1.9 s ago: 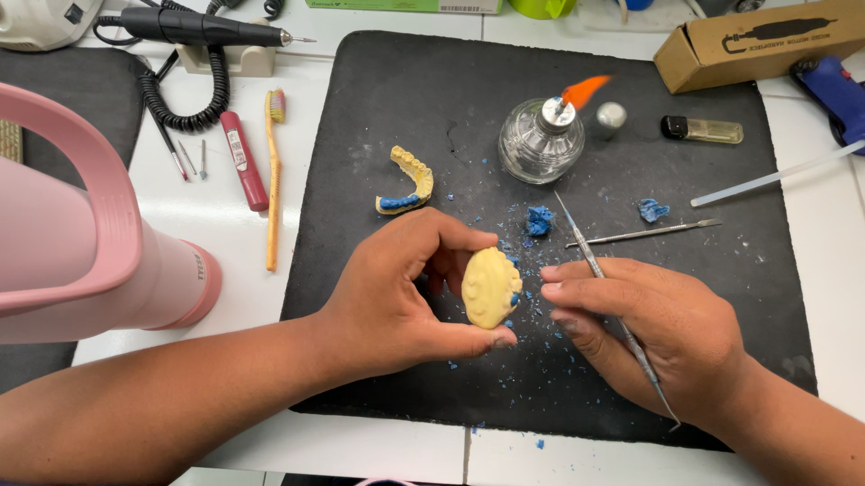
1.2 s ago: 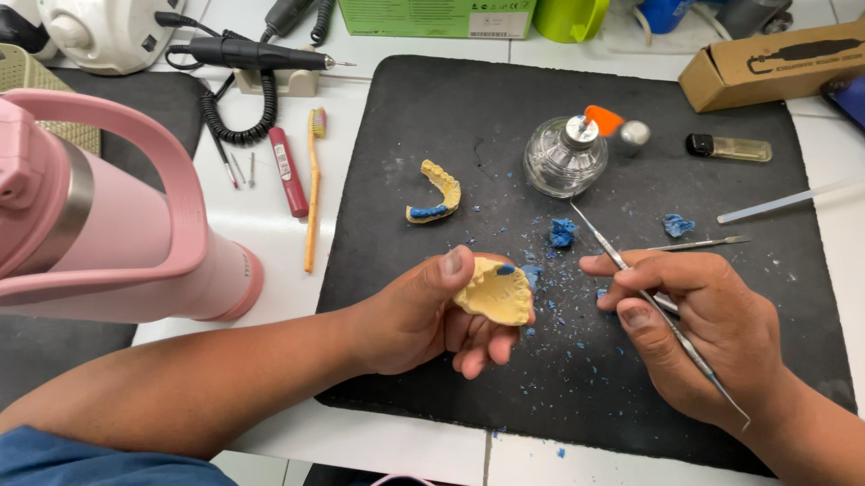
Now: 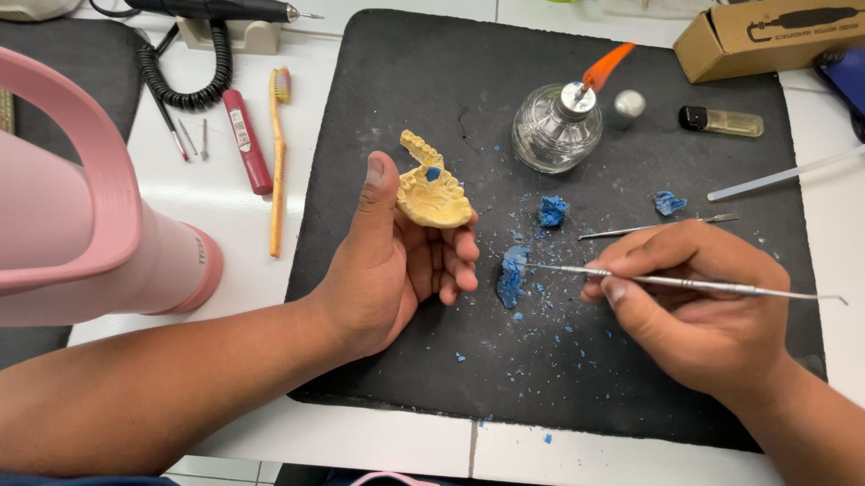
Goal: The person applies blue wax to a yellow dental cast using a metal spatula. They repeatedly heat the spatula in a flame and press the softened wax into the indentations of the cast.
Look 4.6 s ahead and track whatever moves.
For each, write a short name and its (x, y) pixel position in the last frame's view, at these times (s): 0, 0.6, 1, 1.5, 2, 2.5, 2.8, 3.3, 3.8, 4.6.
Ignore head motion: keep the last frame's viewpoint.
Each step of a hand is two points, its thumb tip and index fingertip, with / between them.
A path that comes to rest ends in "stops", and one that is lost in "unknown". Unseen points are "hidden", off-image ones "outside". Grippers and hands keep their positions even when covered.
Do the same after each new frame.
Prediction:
yellow full-palate dental cast: (434, 198) (454, 208) (461, 215) (452, 209) (465, 223) (472, 234) (474, 236) (432, 208) (441, 209) (449, 212)
double-ended metal wax spatula with hooked tips: (683, 283) (649, 323) (650, 328) (674, 303) (718, 143) (711, 142) (707, 143) (698, 248) (649, 329) (655, 320)
left hand: (362, 158)/(468, 230) (396, 166)/(476, 244) (415, 177)/(471, 252) (401, 178)/(460, 244) (427, 190)/(467, 247) (426, 198)/(476, 271) (429, 197)/(478, 270) (368, 167)/(466, 236) (383, 164)/(472, 239) (393, 169)/(472, 244)
right hand: (614, 285)/(617, 271) (582, 320)/(592, 309) (581, 320)/(593, 316) (607, 309)/(608, 300) (674, 131)/(675, 121) (663, 126)/(666, 111) (661, 127)/(660, 113) (643, 238)/(645, 227) (587, 321)/(592, 314) (596, 318)/(597, 309)

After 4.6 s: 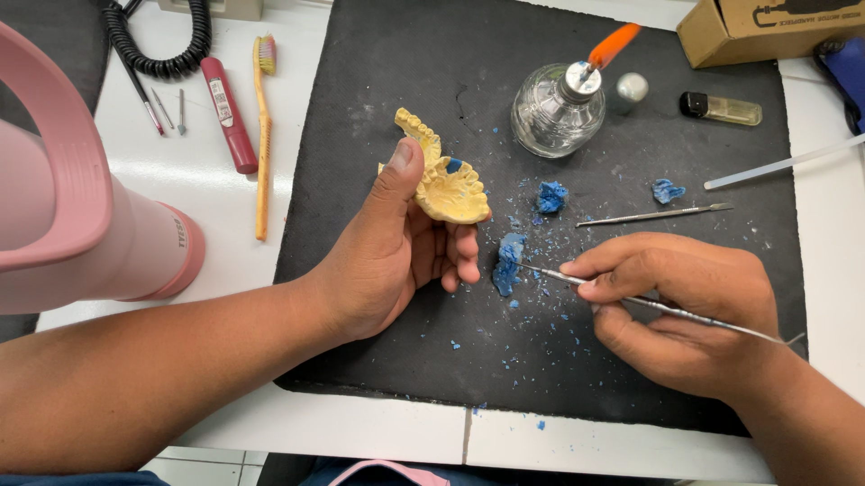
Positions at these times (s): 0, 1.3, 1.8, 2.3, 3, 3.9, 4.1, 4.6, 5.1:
yellow full-palate dental cast: (453, 190) (493, 248) (521, 326) (521, 324) (516, 326) (515, 329) (515, 329) (455, 182) (480, 204)
double-ended metal wax spatula with hooked tips: (661, 306) (750, 148) (735, 325) (720, 348) (711, 349) (708, 354) (710, 355) (676, 297) (663, 295)
left hand: (396, 141)/(475, 225) (437, 200)/(522, 285) (513, 380)/(546, 313) (519, 383)/(556, 297) (515, 382)/(546, 305) (513, 386)/(545, 307) (514, 385)/(545, 309) (469, 221)/(479, 168) (489, 241)/(496, 191)
right hand: (599, 304)/(602, 294) (707, 142)/(712, 128) (689, 328)/(757, 328) (675, 342)/(743, 355) (658, 345)/(728, 363) (659, 352)/(727, 371) (660, 354)/(730, 370) (601, 288)/(637, 286) (585, 296)/(616, 295)

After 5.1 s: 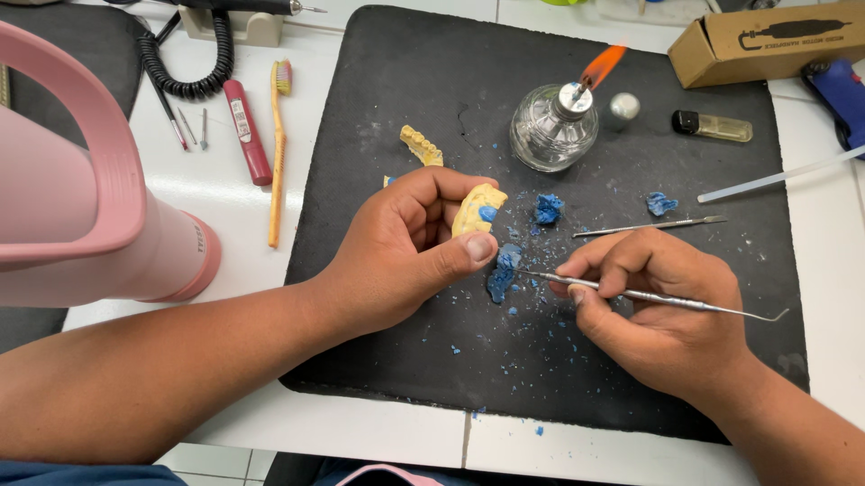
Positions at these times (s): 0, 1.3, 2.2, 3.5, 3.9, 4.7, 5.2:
yellow full-palate dental cast: (478, 212) (496, 233) (515, 287) (520, 291) (520, 291) (520, 290) (462, 172)
double-ended metal wax spatula with hooked tips: (651, 297) (698, 131) (695, 288) (695, 299) (697, 294) (706, 287) (652, 307)
left hand: (487, 245)/(493, 200) (498, 268)/(514, 194) (500, 310)/(546, 255) (507, 308)/(551, 267) (510, 306)/(552, 267) (506, 309)/(547, 263) (447, 198)/(479, 152)
right hand: (579, 299)/(607, 298) (656, 109)/(674, 107) (651, 294)/(701, 296) (646, 304)/(693, 305) (649, 299)/(697, 303) (663, 289)/(709, 293) (579, 299)/(611, 304)

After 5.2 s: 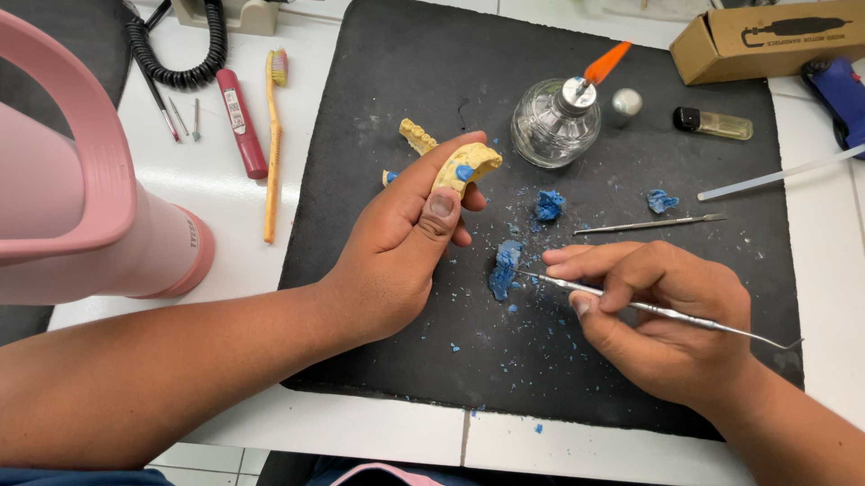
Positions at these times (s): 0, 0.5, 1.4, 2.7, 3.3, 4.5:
yellow full-palate dental cast: (466, 169) (476, 179) (474, 183) (507, 244) (521, 285) (519, 287)
double-ended metal wax spatula with hooked tips: (657, 309) (654, 300) (696, 268) (704, 238) (709, 312) (711, 312)
left hand: (452, 196)/(484, 149) (461, 204)/(495, 157) (463, 206)/(493, 162) (497, 272)/(535, 199) (506, 302)/(558, 248) (503, 306)/(555, 251)
right hand: (583, 300)/(615, 306) (580, 296)/(605, 298) (624, 248)/(655, 242) (677, 232)/(689, 231) (660, 315)/(707, 321) (654, 317)/(697, 322)

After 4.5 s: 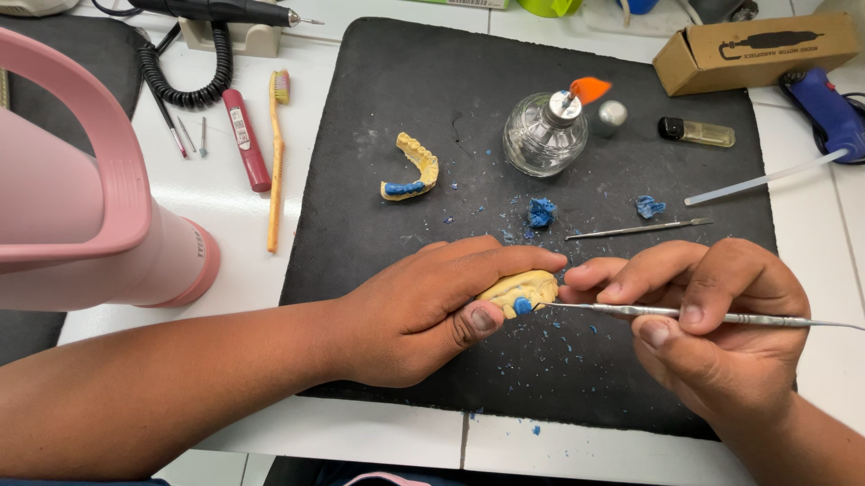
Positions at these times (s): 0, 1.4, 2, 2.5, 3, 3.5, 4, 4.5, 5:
yellow full-palate dental cast: (519, 293) (498, 242) (458, 192) (462, 196) (467, 205) (498, 256) (494, 278) (492, 289) (492, 293)
double-ended metal wax spatula with hooked tips: (704, 316) (716, 146) (648, 323) (636, 317) (707, 212) (720, 156) (704, 314) (688, 362) (687, 361)
left hand: (504, 311)/(553, 258) (517, 295)/(495, 199) (481, 231)/(450, 160) (485, 237)/(455, 165) (490, 245)/(462, 170) (518, 314)/(486, 213) (517, 343)/(475, 238) (519, 358)/(472, 250) (520, 363)/(474, 253)
right hand: (650, 321)/(691, 326) (679, 119)/(672, 118) (564, 315)/(579, 308) (557, 316)/(572, 309) (658, 201)/(665, 191) (668, 128)/(670, 131) (656, 306)/(673, 299) (626, 351)/(652, 340) (625, 352)/(652, 340)

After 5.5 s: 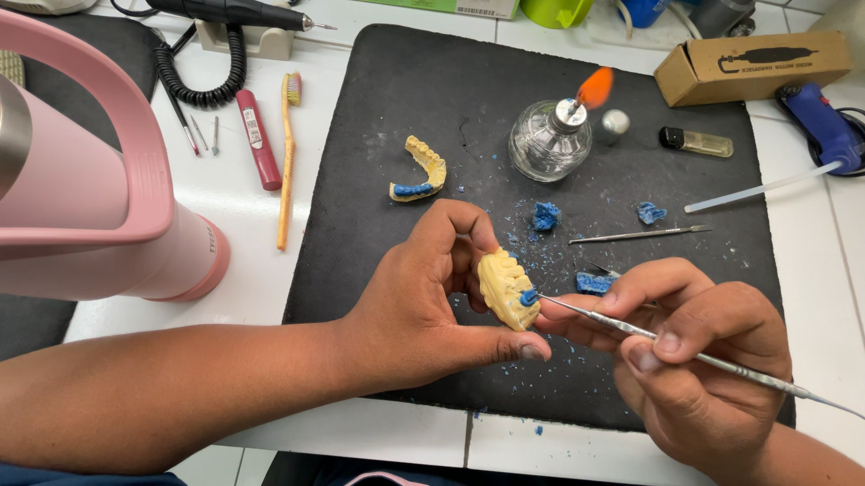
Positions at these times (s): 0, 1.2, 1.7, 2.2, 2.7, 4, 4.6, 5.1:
yellow full-palate dental cast: (508, 289) (481, 221) (486, 228) (484, 230) (489, 239) (502, 275) (505, 277) (507, 280)
double-ended metal wax spatula with hooked tips: (697, 355) (633, 318) (642, 314) (681, 312) (710, 156) (681, 326) (690, 328) (690, 328)
left hand: (533, 358)/(489, 251) (514, 268)/(460, 189) (518, 278)/(468, 195) (517, 277)/(467, 199) (521, 280)/(477, 208) (535, 338)/(483, 239) (533, 343)/(485, 242) (535, 346)/(486, 246)
right hand: (635, 344)/(663, 341) (562, 310)/(573, 299) (565, 311)/(575, 302) (596, 295)/(610, 291) (653, 129)/(666, 118) (632, 316)/(653, 318) stops

